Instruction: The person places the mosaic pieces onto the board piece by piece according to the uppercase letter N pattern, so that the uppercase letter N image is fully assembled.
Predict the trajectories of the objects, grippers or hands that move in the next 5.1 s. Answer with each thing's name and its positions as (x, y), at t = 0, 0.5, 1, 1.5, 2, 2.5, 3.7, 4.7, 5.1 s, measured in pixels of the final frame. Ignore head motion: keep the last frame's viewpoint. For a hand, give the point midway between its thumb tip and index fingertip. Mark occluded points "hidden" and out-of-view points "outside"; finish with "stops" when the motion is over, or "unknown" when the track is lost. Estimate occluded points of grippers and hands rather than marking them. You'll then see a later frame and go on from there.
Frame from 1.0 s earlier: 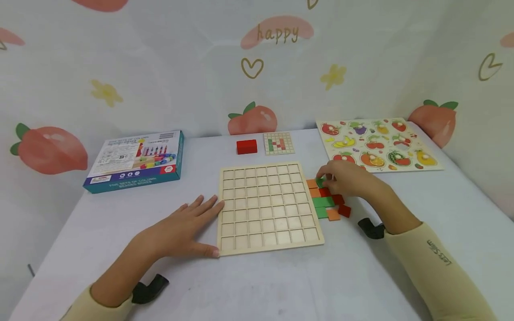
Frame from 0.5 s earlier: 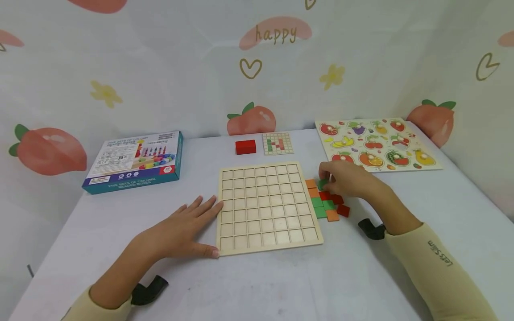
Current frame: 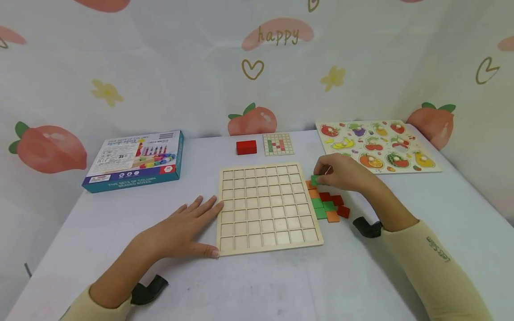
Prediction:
green square tile: (315, 180) (294, 178) (276, 181) (251, 187) (238, 192) stops
right hand: (314, 180) (293, 176) (275, 180) (250, 186) (237, 189) (239, 189) (322, 212) stops

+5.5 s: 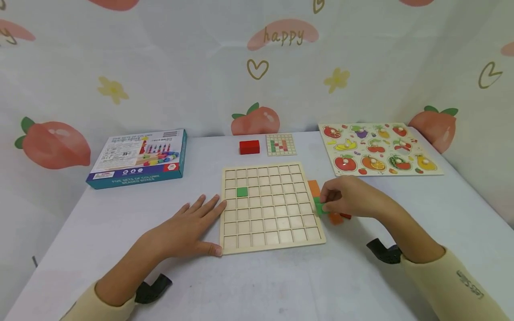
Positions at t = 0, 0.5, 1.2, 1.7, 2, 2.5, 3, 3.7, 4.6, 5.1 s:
green square tile: (321, 209) (312, 205) (291, 199) (272, 196) (257, 197) (243, 199) stops
right hand: (321, 210) (312, 204) (291, 198) (272, 196) (257, 196) (242, 197) (241, 199) (272, 194) (324, 206) (320, 207)

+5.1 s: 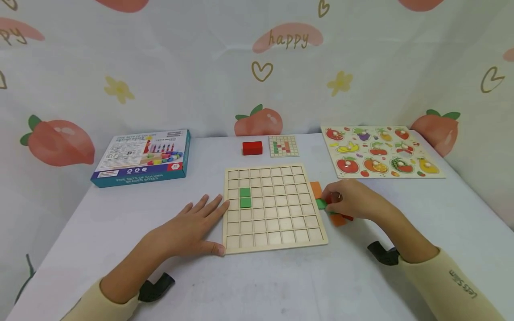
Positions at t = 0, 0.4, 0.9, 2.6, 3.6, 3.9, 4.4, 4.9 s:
green square tile: (321, 204) (321, 205) (322, 208) (287, 207) (248, 211) stops
right hand: (323, 208) (321, 209) (324, 210) (286, 206) (246, 210) (244, 211) (247, 212) (278, 205)

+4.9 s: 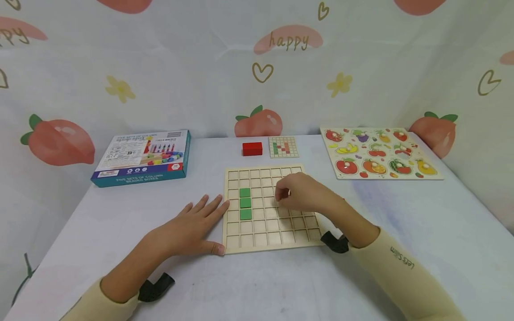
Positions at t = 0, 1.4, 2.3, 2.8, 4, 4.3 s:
green square tile: hidden (332, 209) (330, 208) (322, 206) (286, 211) (274, 214)
right hand: (277, 205) (332, 212) (331, 206) (323, 205) (287, 210) (274, 213)

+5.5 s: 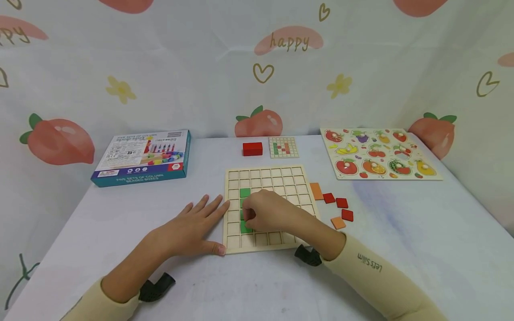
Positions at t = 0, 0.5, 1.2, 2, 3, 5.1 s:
red square tile: (328, 198) (328, 198) (328, 198) (329, 198) (326, 195) (257, 201)
right hand: (245, 227) (259, 215) (326, 195) (329, 200) (326, 195) (257, 199)

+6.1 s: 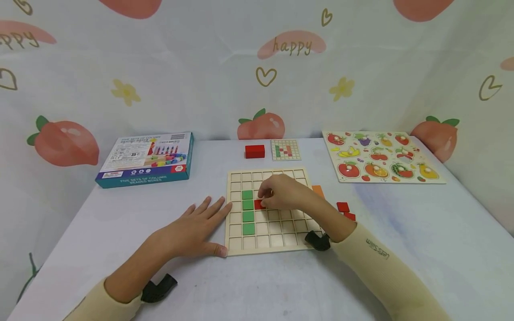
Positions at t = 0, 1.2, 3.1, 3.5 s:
red square tile: (343, 207) hidden (337, 205) (328, 205)
right hand: (260, 203) (323, 202) (336, 205) (326, 205)

